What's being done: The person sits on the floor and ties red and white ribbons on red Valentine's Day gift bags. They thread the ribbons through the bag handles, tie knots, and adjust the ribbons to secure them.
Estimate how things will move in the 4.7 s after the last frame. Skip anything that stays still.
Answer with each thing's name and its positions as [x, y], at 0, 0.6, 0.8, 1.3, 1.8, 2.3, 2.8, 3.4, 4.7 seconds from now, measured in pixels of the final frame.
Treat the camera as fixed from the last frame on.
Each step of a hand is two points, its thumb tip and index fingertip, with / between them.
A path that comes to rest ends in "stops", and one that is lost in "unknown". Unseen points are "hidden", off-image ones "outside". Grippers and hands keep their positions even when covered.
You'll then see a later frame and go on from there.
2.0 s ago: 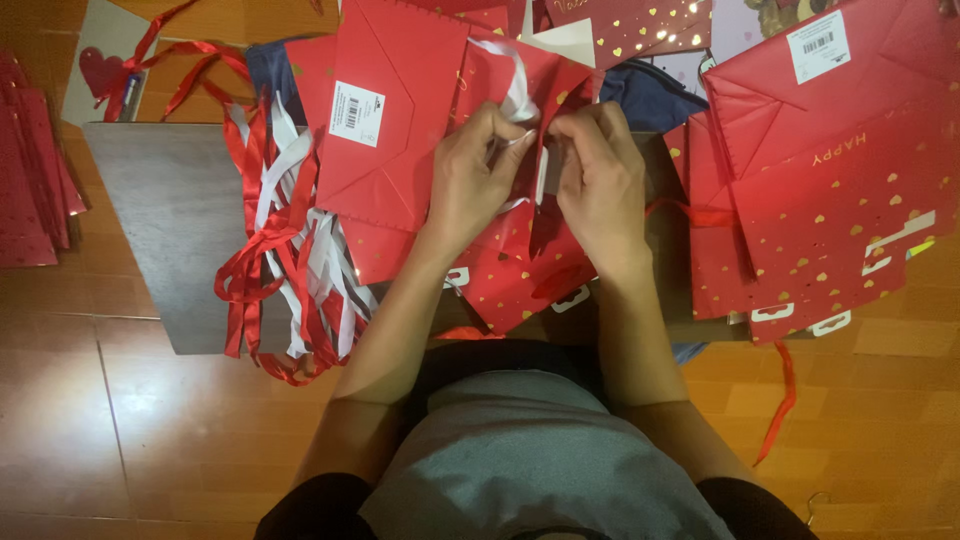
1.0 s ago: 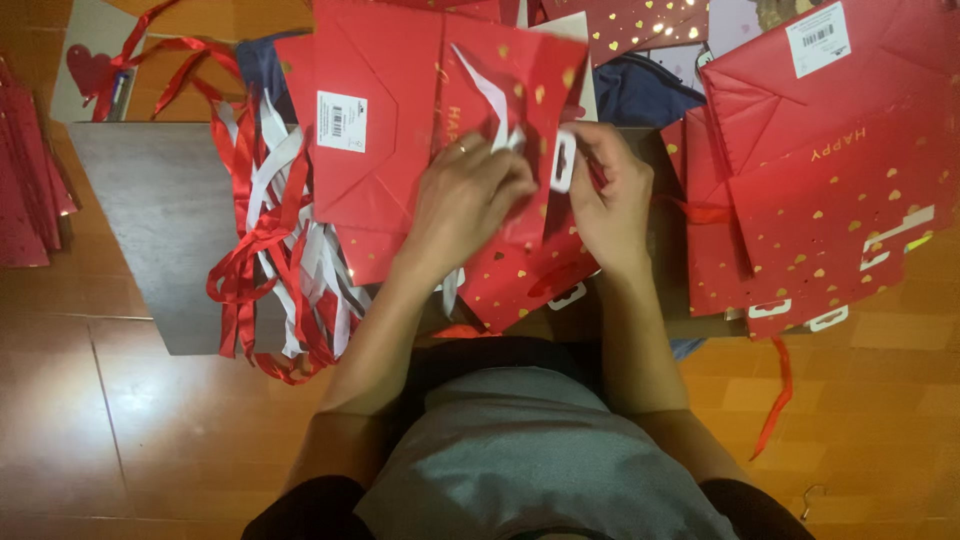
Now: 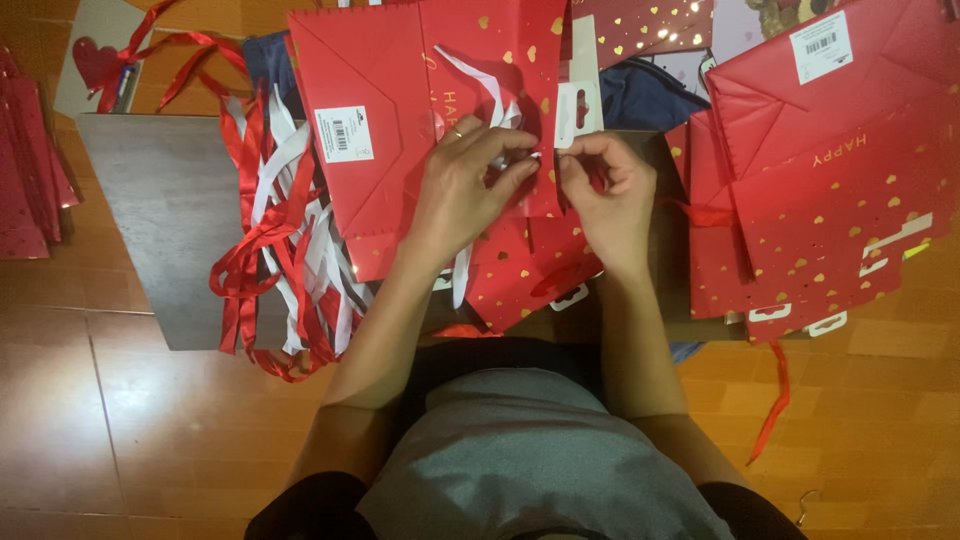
red Valentine's gift bag with gold hearts: [427, 116] [432, 115] [434, 115] [433, 114] [434, 115] [434, 114] [438, 112] [466, 119] [477, 103]
white satin ribbon: [501, 123] [501, 131] [500, 129] [499, 126] [500, 126] [501, 124] [456, 152] [415, 141] [258, 136]
left hand: [533, 165]/[529, 139] [529, 165]/[527, 149] [527, 164]/[523, 153] [528, 169]/[523, 155] [529, 167]/[523, 153] [527, 162]/[521, 158] [450, 160]/[470, 137] [407, 176]/[442, 153] [406, 161]/[371, 113]
right hand: [564, 158]/[565, 152] [563, 169]/[564, 161] [562, 169]/[563, 163] [559, 157]/[559, 152] [548, 160]/[553, 156] [544, 163]/[553, 160] [542, 161]/[557, 160] [576, 166]/[580, 162] [606, 147]/[597, 159]

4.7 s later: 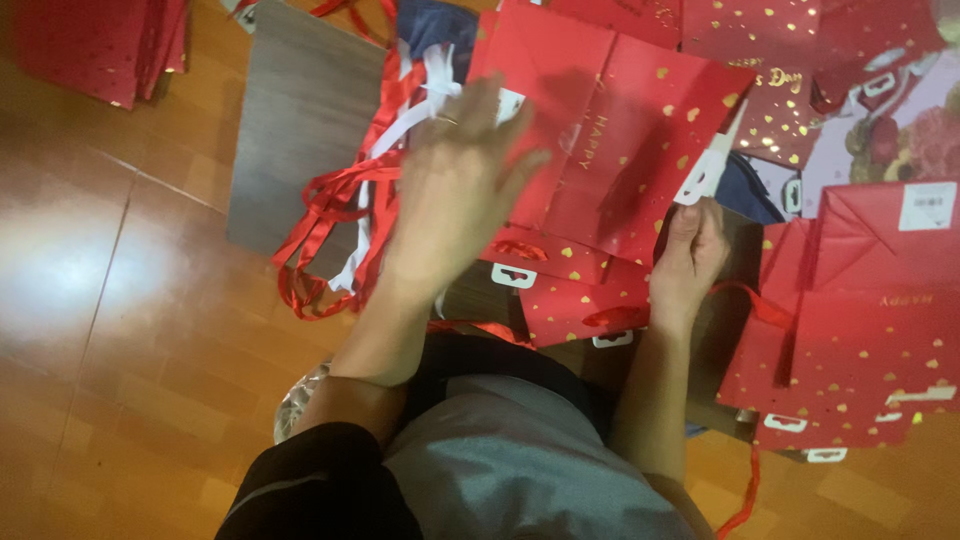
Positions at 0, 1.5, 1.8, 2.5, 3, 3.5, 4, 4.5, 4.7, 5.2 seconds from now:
red Valentine's gift bag with gold hearts: [600, 132] [893, 203] [932, 252] stops
white satin ribbon: [427, 102] [464, 198] stops
red Valentine's gift bag with gold hearts: [533, 233] [465, 166] [499, 156] [544, 146] [573, 146] [643, 160] [634, 159] [591, 145] [565, 181] [560, 177]
red satin ribbon: [518, 249] [518, 249] [518, 249] hidden hidden hidden hidden hidden [628, 245] [609, 224]
stack of flat red gift bags: [585, 293] [585, 293] [585, 293] [585, 293] [623, 277] [629, 270] [616, 262] [656, 266] [679, 272] [679, 272]
left hand: [537, 161]/[522, 112] [619, 241]/[580, 148] [634, 241]/[612, 145] [575, 287]/[602, 178] [594, 294]/[614, 171] [592, 203]/[607, 115] [583, 186]/[597, 145] [614, 208]/[630, 189] [624, 216]/[619, 202] [622, 233]/[608, 228]
right hand: [688, 202]/[675, 210] [934, 352]/outside [759, 267]/[773, 249] [632, 213]/[653, 179] [628, 209]/[628, 181] [646, 212]/[691, 166] [551, 267]/[597, 197] [620, 265]/[605, 246] [646, 229]/[653, 201] [662, 207]/[709, 167]

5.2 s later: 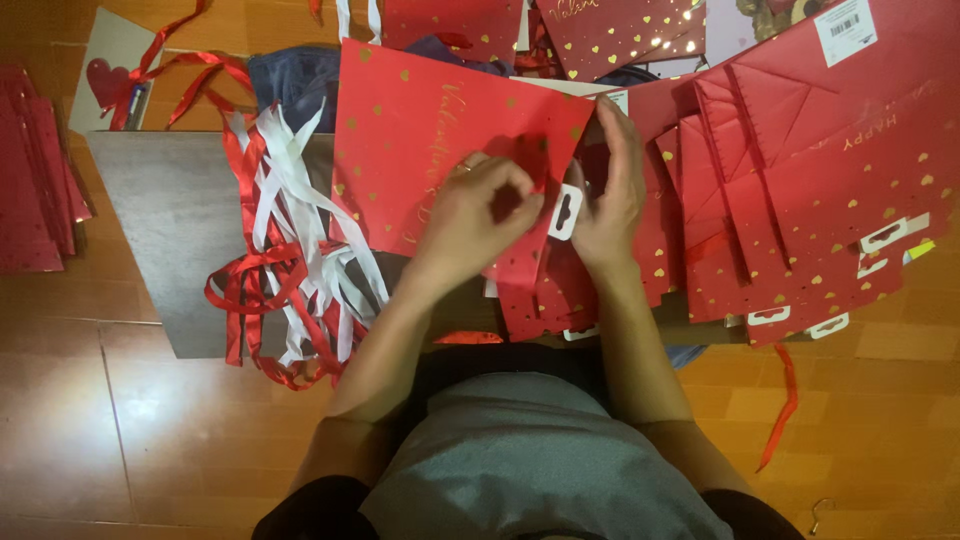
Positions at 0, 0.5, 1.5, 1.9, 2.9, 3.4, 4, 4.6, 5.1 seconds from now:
red Valentine's gift bag with gold hearts: [454, 158] [448, 133] [443, 141] [443, 141] [443, 142] [441, 152] [440, 149] [443, 108] [479, 93]
red satin ribbon: [518, 192] [433, 146] [513, 137] [506, 144] [502, 148] [476, 142] [496, 196] [519, 184] [512, 146]
left hand: [534, 197]/[519, 197] [393, 167]/[422, 151] [536, 149]/[514, 87] [519, 140]/[516, 134] [520, 140]/[512, 138] [505, 148]/[488, 115] [512, 185]/[503, 179] [575, 160]/[549, 153] [548, 146]/[532, 113]
right hand: [572, 157]/[603, 101] [592, 169]/[615, 106] [541, 156]/[555, 143] [541, 153]/[555, 141] [548, 156]/[553, 144] [541, 152]/[558, 140] [547, 163]/[555, 155] [544, 177]/[551, 150] [558, 166]/[560, 146]

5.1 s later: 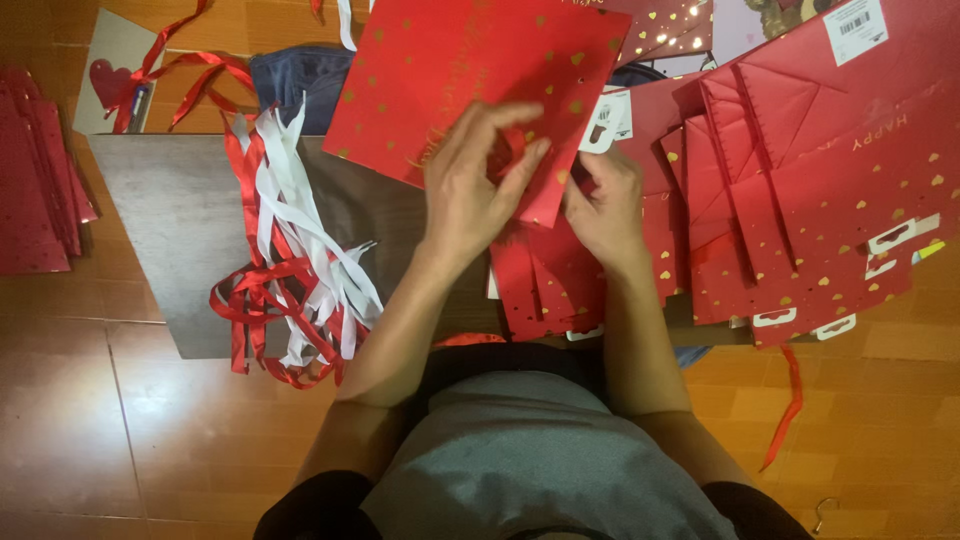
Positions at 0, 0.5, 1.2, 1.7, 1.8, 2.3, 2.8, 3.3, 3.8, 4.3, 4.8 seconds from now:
red Valentine's gift bag with gold hearts: [477, 93] [479, 92] [480, 92] [481, 92] [481, 92] [482, 91] [481, 91] [479, 84] [478, 89] [568, 99] [494, 98]
red satin ribbon: [510, 147] [500, 182] [494, 168] [493, 170] [491, 170] [492, 171] [490, 175] [478, 158] [475, 209] [499, 229] [507, 211]
left hand: [547, 147]/[530, 113] [537, 173]/[520, 167] [531, 160]/[522, 147] [532, 162]/[522, 153] [529, 161]/[519, 155] [529, 161]/[518, 155] [531, 165]/[534, 143] [505, 142]/[503, 139] [490, 182]/[486, 176] [536, 206]/[520, 187] [571, 212]/[533, 167]
right hand: [556, 166]/[559, 146] [557, 182]/[552, 150] [564, 169]/[553, 150] [562, 171]/[556, 149] [556, 173]/[554, 157] [555, 164]/[556, 147] [554, 162]/[553, 155] [543, 166]/[550, 158] [536, 201]/[530, 176] [691, 171]/[650, 130] [652, 147]/[602, 123]

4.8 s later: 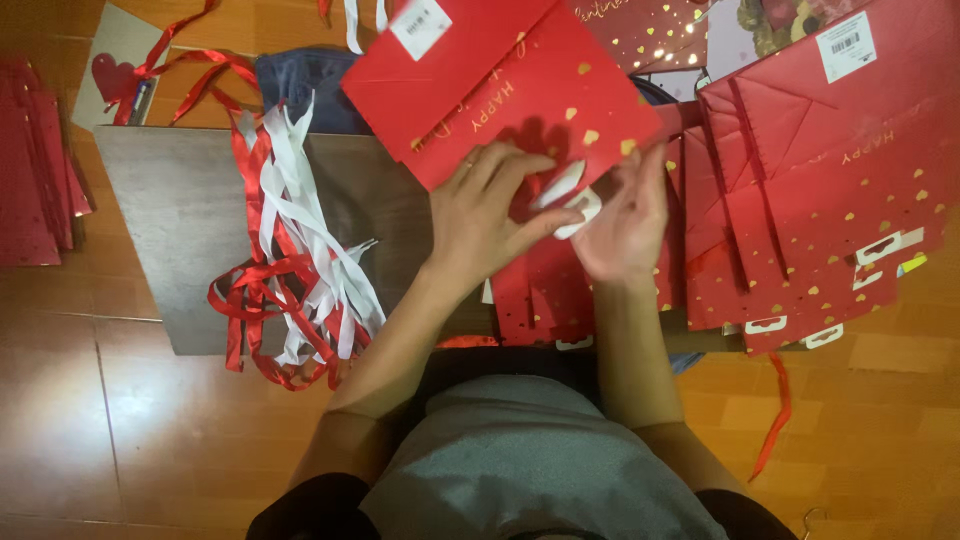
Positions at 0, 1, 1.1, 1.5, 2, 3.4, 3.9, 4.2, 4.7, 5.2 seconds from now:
red Valentine's gift bag with gold hearts: [502, 102] [500, 109] [501, 109] [478, 106] [460, 109] stops
red satin ribbon: [514, 211] [524, 184] [521, 180] [528, 189] [486, 178] hidden [538, 163] [545, 173] [547, 165] [553, 165]
left hand: [576, 214]/[540, 169] [556, 181]/[542, 170] [554, 178]/[542, 166] [565, 189]/[559, 182] [537, 173]/[548, 165] [560, 173]/[559, 122] [553, 170]/[554, 149] [564, 176]/[566, 151] [557, 159]/[556, 153] [552, 158]/[561, 144]
right hand: [654, 153]/[605, 129] [567, 184]/[637, 132] [544, 196]/[612, 126] [534, 195]/[563, 125] [521, 196]/[561, 115] [559, 185]/[589, 112] [576, 163]/[607, 110] [580, 164]/[604, 113] [578, 167]/[587, 125] [596, 159]/[599, 124]

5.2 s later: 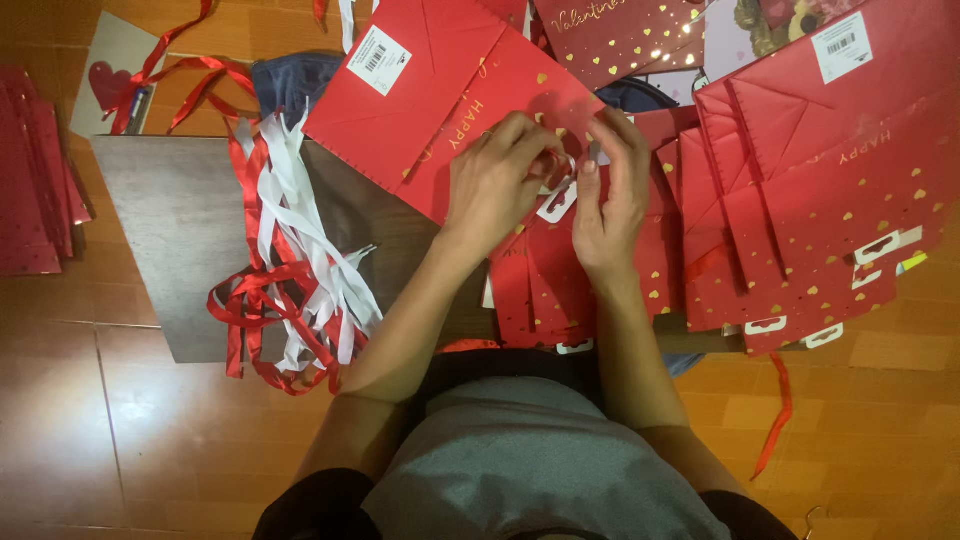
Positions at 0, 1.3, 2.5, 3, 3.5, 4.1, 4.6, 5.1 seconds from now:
right hand: [589, 159]/[591, 124] [562, 171]/[572, 155] [561, 166]/[586, 158] [557, 173]/[583, 163] [560, 174]/[577, 150] [558, 168]/[574, 156] stops

